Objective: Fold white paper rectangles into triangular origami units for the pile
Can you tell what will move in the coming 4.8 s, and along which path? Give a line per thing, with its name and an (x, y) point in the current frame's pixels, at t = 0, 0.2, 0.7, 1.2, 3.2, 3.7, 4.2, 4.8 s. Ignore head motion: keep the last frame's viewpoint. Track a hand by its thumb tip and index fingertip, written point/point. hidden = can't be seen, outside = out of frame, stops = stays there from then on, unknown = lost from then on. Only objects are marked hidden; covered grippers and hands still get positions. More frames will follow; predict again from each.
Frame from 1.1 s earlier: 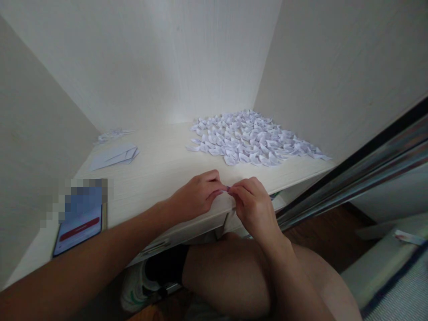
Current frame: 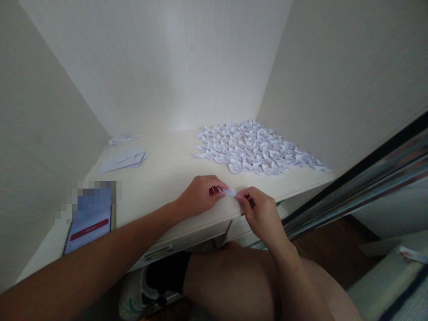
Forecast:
folded white paper unit: (230, 192) (242, 185) (241, 180) (243, 144) hidden hidden hidden hidden
white paper sheet: (119, 162) (119, 162) (119, 162) (119, 162) (168, 162) (216, 156) (220, 160) (222, 164)
left hand: (224, 193)/(228, 190) (222, 190)/(227, 180) (225, 194)/(227, 196) (226, 195)/(227, 198) (226, 199)/(230, 196) (217, 178)/(217, 177) (214, 175)/(203, 148) (217, 172)/(215, 178)
right hand: (241, 195)/(238, 199) (249, 191)/(248, 195) (250, 184)/(245, 185) (246, 144)/(244, 147) (178, 153)/(183, 157) (224, 153)/(226, 156) (230, 159)/(228, 160) (236, 171)/(238, 160)

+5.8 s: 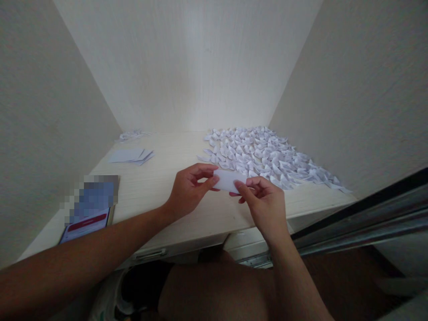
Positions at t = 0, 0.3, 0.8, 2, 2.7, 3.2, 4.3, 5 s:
white paper sheet: (229, 181) (229, 181) (230, 183) (229, 201) (227, 192) (227, 199) (231, 193) (236, 191)
left hand: (221, 178)/(218, 169) (221, 178)/(218, 170) (223, 180)/(220, 171) (228, 197)/(228, 180) (225, 182)/(219, 171) (227, 188)/(225, 176) (230, 198)/(226, 183) (229, 204)/(227, 186)
right hand: (234, 181)/(243, 186) (235, 180)/(245, 176) (235, 182)/(239, 171) (231, 194)/(228, 200) (229, 182)/(228, 187) (228, 184)/(227, 187) (237, 179)/(237, 187) (240, 178)/(243, 189)

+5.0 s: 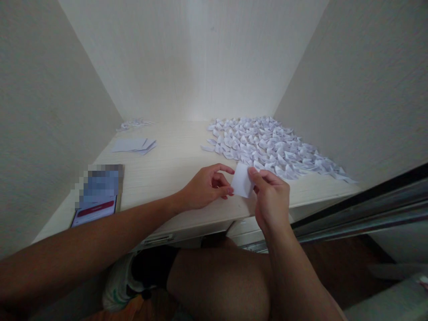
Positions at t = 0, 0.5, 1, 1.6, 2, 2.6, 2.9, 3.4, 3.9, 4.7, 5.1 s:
white paper sheet: (243, 180) (245, 179) (244, 186) (238, 170) (241, 169) (238, 172) (237, 173) (236, 175) (235, 176) (233, 182) (235, 180)
left hand: (236, 192)/(233, 175) (238, 192)/(226, 186) (233, 191)/(242, 189) (230, 177)/(235, 173) (234, 177)/(232, 177) (233, 173)/(228, 164) (234, 173)/(231, 165) (236, 176)/(230, 168) (235, 172)/(230, 168) (236, 175)/(230, 179) (237, 177)/(231, 182)
right hand: (247, 167)/(250, 178) (253, 167)/(255, 178) (246, 171)/(249, 181) (238, 184)/(239, 168) (242, 177)/(240, 181) (241, 171)/(243, 176) (240, 172)/(247, 174) (238, 173)/(244, 166) (237, 174)/(238, 168) (235, 176)/(233, 182) (237, 175)/(235, 179)

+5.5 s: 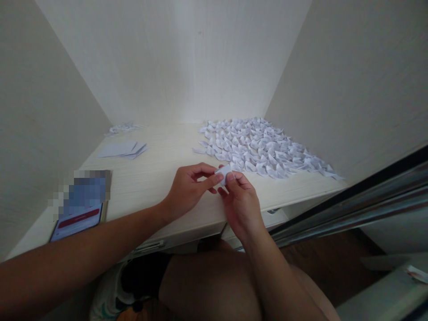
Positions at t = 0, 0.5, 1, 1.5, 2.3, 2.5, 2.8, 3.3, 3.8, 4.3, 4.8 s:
white paper sheet: (223, 175) (223, 177) (224, 175) (227, 181) (229, 184) (229, 183) (230, 183) (229, 182) (224, 181) (223, 185) (219, 184)
left hand: (228, 179)/(223, 176) (223, 179)/(218, 180) (225, 178)/(220, 177) (231, 184)/(221, 187) (231, 193)/(223, 204) (229, 192)/(221, 199) (225, 192)/(232, 189) (230, 198)/(232, 182) (223, 178)/(225, 168) (225, 180)/(225, 173) (218, 180)/(221, 172)
right hand: (228, 171)/(227, 175) (225, 173)/(226, 180) (228, 174)/(229, 179) (226, 172)/(223, 176) (229, 171)/(228, 178) (231, 170)/(229, 175) (232, 169)/(230, 173) (232, 170)/(227, 177) (229, 171)/(219, 180) (225, 178)/(224, 174) (229, 179)/(233, 174)

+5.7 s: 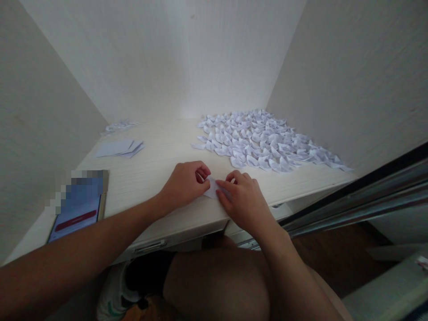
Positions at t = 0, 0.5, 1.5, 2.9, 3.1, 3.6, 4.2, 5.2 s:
white paper sheet: (214, 188) (214, 189) (215, 189) (214, 189) (210, 191) (218, 188) (223, 190) (221, 190)
left hand: (207, 181)/(210, 177) (212, 187)/(217, 193) (212, 187)/(216, 193) (204, 197)/(209, 200) (196, 205)/(202, 206) (210, 188)/(211, 194) (218, 194)/(218, 197) (220, 193)/(217, 195)
right hand: (219, 190)/(215, 184) (219, 189)/(216, 186) (219, 191)/(213, 186) (220, 190)/(215, 187) (220, 192)/(216, 186) (222, 191)/(215, 179) (224, 188)/(226, 174) (227, 195)/(217, 193)

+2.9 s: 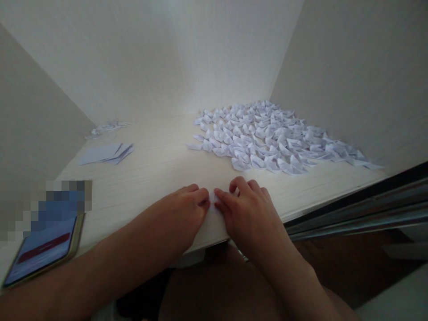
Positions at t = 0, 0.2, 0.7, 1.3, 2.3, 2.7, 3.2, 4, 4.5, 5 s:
white paper sheet: (213, 198) (209, 200) (219, 196) (224, 199) (222, 200) (220, 203) (220, 200) (224, 215) (222, 214) (219, 208)
left hand: (201, 209)/(208, 212) (191, 219)/(200, 219) (209, 197)/(210, 204) (218, 205)/(218, 208) (220, 204)/(217, 205) (216, 208)/(215, 214) (216, 215)/(215, 211) (218, 218)/(214, 216) (220, 199)/(218, 205) (212, 207)/(208, 203)
right hand: (221, 200)/(215, 195) (221, 201)/(215, 194) (224, 200)/(215, 186) (225, 197)/(227, 178) (229, 206)/(217, 205) (228, 207)/(219, 207) (228, 204)/(217, 205) (237, 223)/(229, 201) (228, 224)/(225, 203) (225, 213)/(224, 190)

